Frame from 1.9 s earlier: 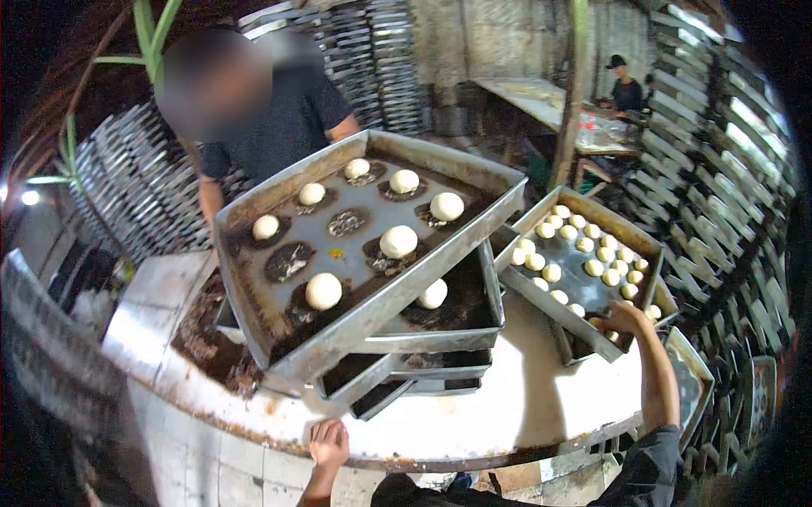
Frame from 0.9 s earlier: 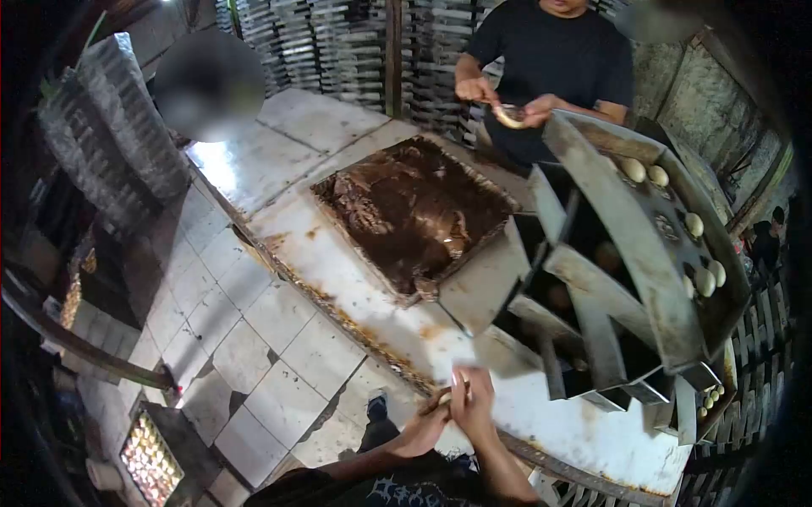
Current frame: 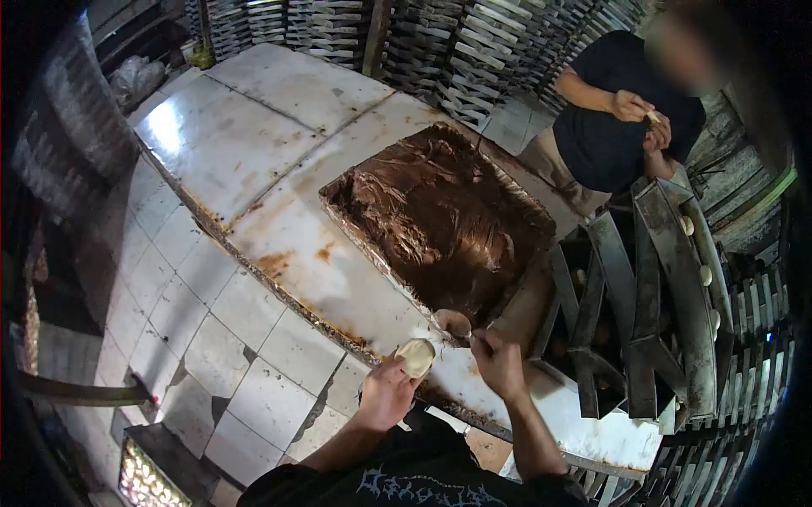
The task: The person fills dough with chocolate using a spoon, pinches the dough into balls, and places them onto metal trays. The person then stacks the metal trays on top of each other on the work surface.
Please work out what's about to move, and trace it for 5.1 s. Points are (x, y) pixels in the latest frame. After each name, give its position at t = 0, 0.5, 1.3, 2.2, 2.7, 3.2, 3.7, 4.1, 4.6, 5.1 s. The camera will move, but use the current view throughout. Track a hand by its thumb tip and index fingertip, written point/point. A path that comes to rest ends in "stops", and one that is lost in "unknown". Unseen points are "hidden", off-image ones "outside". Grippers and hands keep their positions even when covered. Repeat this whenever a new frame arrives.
metal spoon: (462, 330) (489, 342) (486, 350) stops
metal baking tray: (639, 477) (639, 477) (639, 477) (639, 477) (639, 477) (639, 477) (639, 477) (629, 472) (696, 487) (758, 377)
dough ball: (415, 357) (410, 347) (552, 419) (578, 421) (731, 396) (640, 247) stops
left hand: (400, 356)/(414, 342) (407, 354)/(396, 306) (618, 439)/(615, 430) (558, 435)/(559, 426) (544, 421)/(547, 403) (570, 433)/(573, 422) (616, 458)/(620, 443) (612, 455)/(619, 442) (617, 455)/(621, 443) (565, 467)/(571, 456)
right hand: (474, 338)/(474, 334) (498, 355)/(500, 347) (608, 457)/(616, 446) (608, 420)/(608, 423) (755, 404)/(754, 390) unknown

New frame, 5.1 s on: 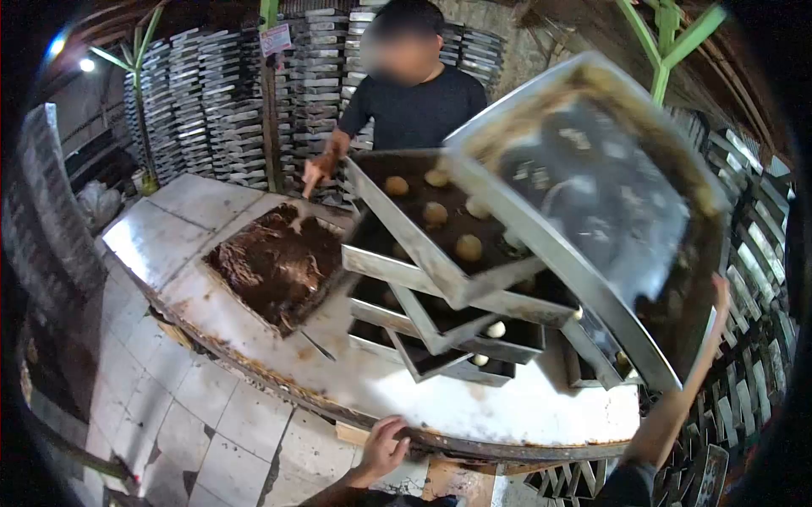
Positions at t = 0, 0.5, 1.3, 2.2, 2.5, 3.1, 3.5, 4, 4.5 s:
metal spoon: (308, 340) (308, 340) (308, 340) (308, 340) (268, 324) (270, 293) (301, 320) (309, 330) (309, 330)
metal baking tray: (590, 209) (481, 180) (483, 189) stops
dough ball: hidden hidden (577, 312) (284, 387) (272, 361) (226, 321) (221, 305) (288, 350) (456, 402)
left hand: (408, 436)/(404, 419) (305, 461)/(296, 451) (424, 463)/(418, 458) (281, 385)/(286, 379) (277, 370)/(269, 350) (216, 321)/(230, 316) (209, 311)/(225, 301) (286, 349)/(295, 337) (457, 397)/(459, 392)
right hand: (671, 264)/(683, 234) (591, 192)/(587, 173) (581, 307)/(583, 306) (296, 338)/(302, 328) (267, 315)/(269, 313) (267, 293)/(268, 293) (302, 325)/(300, 319) (287, 340)/(289, 335) (469, 421)/(464, 406)

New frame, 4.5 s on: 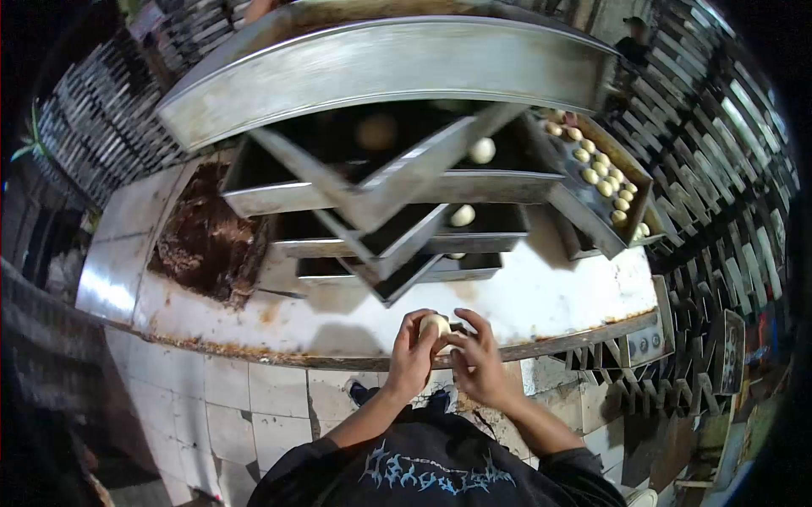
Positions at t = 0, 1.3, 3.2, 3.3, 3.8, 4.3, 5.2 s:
metal spoon: (264, 290) (264, 290) (264, 290) (262, 288) (207, 275) (226, 297) (272, 293)
dough ball: (434, 328) (582, 50) hidden hidden hidden hidden hidden
dough ball: hidden hidden (263, 369) (237, 365) (217, 333) (195, 302) (380, 336)
left hand: (432, 322)/(435, 313) (350, 326)/(341, 316) (244, 372)/(245, 351) (221, 366)/(214, 345) (195, 342)/(197, 325) (159, 308)/(168, 292) (362, 342)/(364, 319)
right hand: (457, 349)/(444, 334) (577, 68)/(528, 65) (248, 297)/(249, 280) (255, 298)/(254, 280) (202, 274)/(198, 271) (223, 297)/(204, 285) (373, 353)/(370, 334)

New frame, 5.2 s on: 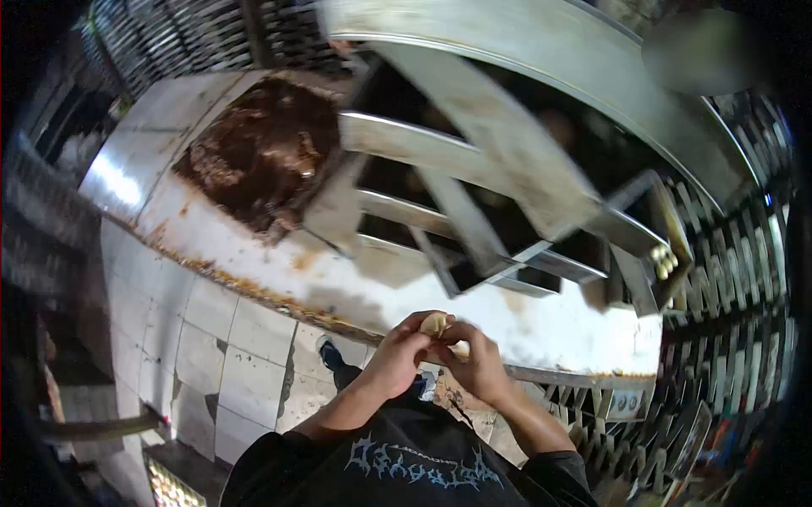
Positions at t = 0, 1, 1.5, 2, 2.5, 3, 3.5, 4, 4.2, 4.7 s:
metal spoon: (311, 234) (311, 234) (311, 234) (311, 234) (311, 234) (311, 234) (311, 234) (311, 234) (311, 231) (252, 196)
dough ball: (436, 327) (525, 330) (554, 325) (546, 239) (471, 11) stops
dough ball: hidden hidden hidden hidden hidden (646, 271) (610, 291) (344, 340) (298, 321) (301, 271)
left hand: (429, 332)/(436, 308) (540, 346)/(546, 315) (400, 321)/(393, 303) (378, 294)/(371, 281) (378, 292)/(373, 279) (378, 286)/(371, 275) (523, 340)/(527, 335) (308, 339)/(321, 305) (252, 315)/(258, 291) (207, 269)/(226, 239)
right hand: (437, 348)/(442, 327) (561, 337)/(563, 326) (549, 320)/(554, 315) (646, 393)/(606, 385) unknown

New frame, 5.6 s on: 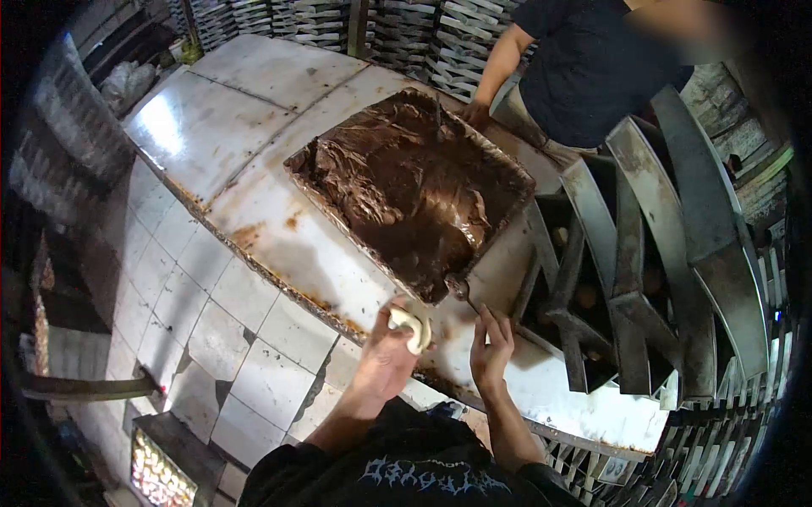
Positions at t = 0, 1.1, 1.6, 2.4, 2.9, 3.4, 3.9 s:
dough ball: (410, 328) (598, 413) (601, 402) (766, 256) (739, 272) stops
left hand: (412, 335)/(409, 298) (605, 419)/(613, 404) (525, 391)/(530, 379) (521, 379)/(522, 356) (535, 382)/(533, 370) (582, 441)/(578, 430) (539, 443)/(537, 426)
right hand: (479, 319)/(481, 307) (618, 418)/(620, 415) (609, 397)/(609, 398) (778, 269)/(777, 258) (726, 350)/(721, 358) (703, 364)/(704, 363) (559, 451)/(557, 444)

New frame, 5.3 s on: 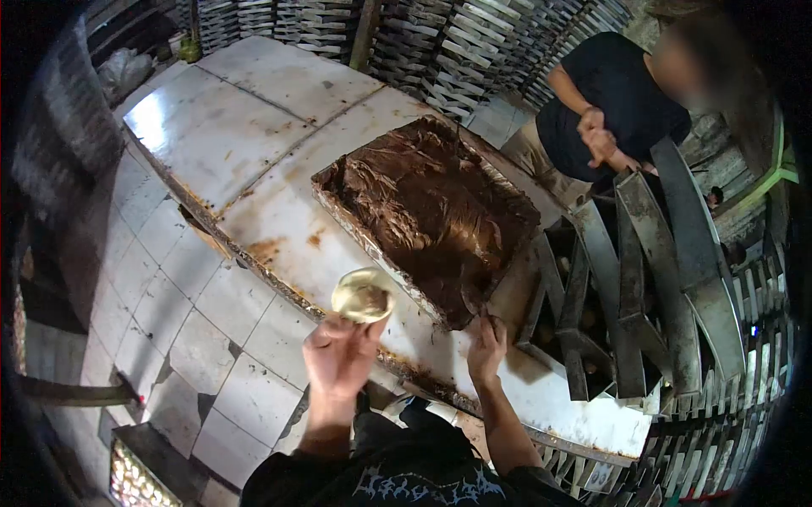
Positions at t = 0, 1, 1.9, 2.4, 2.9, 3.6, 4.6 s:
metal spoon: (478, 308) (482, 336) stops
dough ball: (363, 295) (547, 414) (585, 429) (590, 464) (721, 342) (721, 342) hidden
dough ball: hidden hidden hidden hidden hidden (653, 395) (455, 416)
left hand: (349, 309)/(361, 283) (606, 431)/(606, 415) (541, 407)/(546, 397) (516, 403)/(518, 392) (518, 400)/(520, 390) (551, 439)/(545, 434) (460, 422)/(457, 402)
right hand: (481, 326)/(482, 307) (606, 435)/(612, 422) (609, 417)/(611, 417) (626, 451)/(621, 441) (788, 317)/(782, 310) (652, 400)/(649, 398) (496, 360)/(513, 344)

